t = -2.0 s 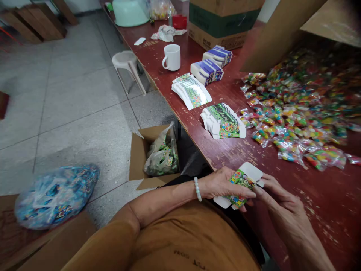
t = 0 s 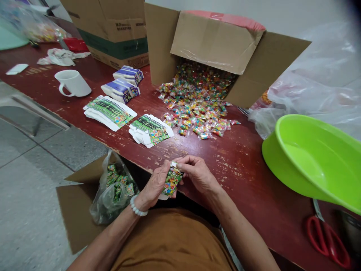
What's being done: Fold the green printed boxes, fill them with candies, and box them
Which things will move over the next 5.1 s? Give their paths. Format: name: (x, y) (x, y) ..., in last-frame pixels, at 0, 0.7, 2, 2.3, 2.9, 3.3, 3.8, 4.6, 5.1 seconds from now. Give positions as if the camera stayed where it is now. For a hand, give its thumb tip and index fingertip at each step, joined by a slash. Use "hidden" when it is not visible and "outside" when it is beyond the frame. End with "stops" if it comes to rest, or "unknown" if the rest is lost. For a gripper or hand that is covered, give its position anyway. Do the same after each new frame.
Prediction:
green printed candy box: (172, 181) (173, 184) (173, 179) (171, 180) (167, 176) (166, 181) (164, 181) (125, 184) (138, 190)
left hand: (171, 160)/(182, 161) (178, 163)/(179, 158) (179, 184)/(183, 170) (176, 186)/(181, 169) (175, 163)/(177, 168) (166, 158)/(177, 167) (162, 157)/(179, 159) (113, 165)/(137, 160) (134, 170)/(152, 165)
right hand: (176, 165)/(179, 169) (180, 164)/(178, 165) (186, 157)/(185, 155) (188, 162)/(186, 161) (178, 166)/(175, 160) (175, 166)/(173, 166) (169, 166)/(172, 170) (154, 176)/(155, 163) (147, 181)/(143, 184)

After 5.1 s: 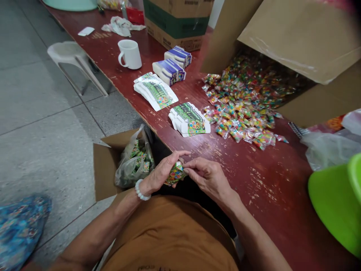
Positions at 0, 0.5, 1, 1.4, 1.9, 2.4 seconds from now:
green printed candy box: (176, 174) (186, 176) (188, 179) (190, 178) (193, 179) (191, 175)
left hand: (179, 153)/(191, 154) (193, 169)/(199, 161) (194, 159)/(201, 160) (196, 156)/(203, 158) (200, 163)/(202, 158) (197, 160)/(201, 153)
right hand: (187, 169)/(182, 170) (192, 175)/(188, 177) (200, 171)/(192, 169) (198, 165)/(196, 170) (202, 162)/(201, 169) (201, 163)/(199, 161)

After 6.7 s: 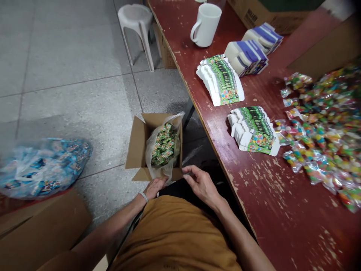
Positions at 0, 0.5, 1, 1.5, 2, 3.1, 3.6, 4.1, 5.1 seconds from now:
green printed candy box: (257, 129) (257, 129) (257, 129) (263, 128) (266, 143) (308, 224) (292, 221) (277, 212) (283, 227)
left hand: (167, 186)/(170, 182) (179, 157)/(183, 151) (256, 146)/(256, 130) (256, 149)/(257, 134) (266, 152)/(258, 151) outside/(329, 247) (356, 261)/(301, 241) (335, 248)/(298, 224) (326, 237)/(302, 215)
right hand: (186, 176)/(182, 172) (281, 148)/(279, 143) (267, 143)/(281, 142) (288, 154)/(288, 145) (288, 163)/(293, 152) (331, 228)/(354, 219) (307, 228)/(317, 231) (308, 217)/(303, 207) (319, 228)/(308, 207)

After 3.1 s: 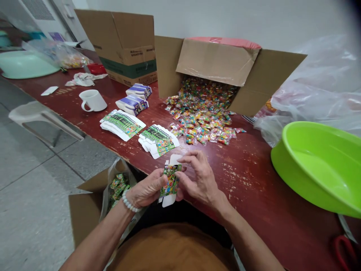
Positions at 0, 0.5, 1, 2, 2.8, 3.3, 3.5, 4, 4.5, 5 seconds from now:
green printed candy box: (170, 179) (172, 183) (169, 184) (176, 190) (174, 188) (172, 193) (172, 198) (142, 228) (167, 196) (168, 195)
small colorful candy packet: hidden hidden hidden hidden hidden hidden hidden (200, 147) (171, 180) (171, 179)
left hand: (169, 178)/(184, 182) (174, 181)/(181, 190) (181, 181)/(180, 181) (181, 178)/(177, 175) (174, 166)/(189, 171) (173, 170)/(182, 169) (177, 182)/(179, 176) (141, 233)/(147, 223) (171, 201)/(174, 186) (169, 178)/(177, 180)
right hand: (177, 173)/(178, 162) (181, 180)/(180, 178) (177, 174)/(179, 170) (181, 176)/(182, 168) (178, 172)/(181, 174) (178, 179)/(176, 184) (186, 152)/(182, 150) (198, 149)/(195, 143) (174, 177)/(175, 176) (177, 177)/(176, 178)

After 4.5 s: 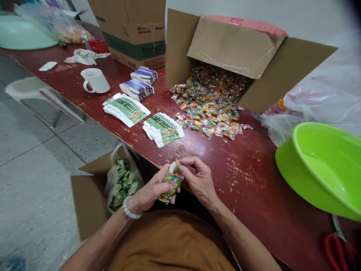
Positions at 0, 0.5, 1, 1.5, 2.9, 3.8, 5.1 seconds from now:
green printed candy box: (165, 128) (165, 128) (165, 128) (165, 128) (165, 128) (165, 128) (188, 170)
left hand: (176, 188)/(179, 175) (175, 167)/(182, 169) (172, 163)/(183, 170) (179, 166)/(183, 169) (170, 170)/(179, 165) (168, 141)/(162, 130) (190, 182)/(197, 180)
right hand: (180, 166)/(181, 165) (184, 167)/(182, 167) (184, 167)/(185, 172) (184, 171)/(183, 162) (181, 183)/(181, 177) (188, 173)/(189, 170) (194, 164)/(191, 151)

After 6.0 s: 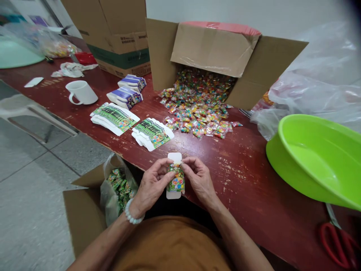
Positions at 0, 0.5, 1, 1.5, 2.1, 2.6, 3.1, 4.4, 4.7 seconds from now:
green printed candy box: (176, 178) (170, 181) (172, 178) (173, 178) (168, 179) (158, 207) (153, 184) (160, 190) (160, 190)
small colorful candy packet: hidden hidden hidden hidden hidden (193, 134) (177, 165) hidden hidden
left hand: (177, 173)/(174, 163) (173, 168)/(175, 166) (168, 158)/(183, 175) (174, 161)/(185, 167) (169, 160)/(181, 165) (159, 201)/(161, 189) (158, 186)/(164, 177) (163, 167)/(175, 173) (158, 164)/(176, 164)
right hand: (182, 164)/(183, 164) (179, 168)/(177, 170) (176, 162)/(178, 165) (177, 164)/(180, 168) (175, 169)/(169, 166) (194, 138)/(193, 132) (182, 155)/(181, 152) (168, 173)/(167, 174) (166, 176)/(168, 178)

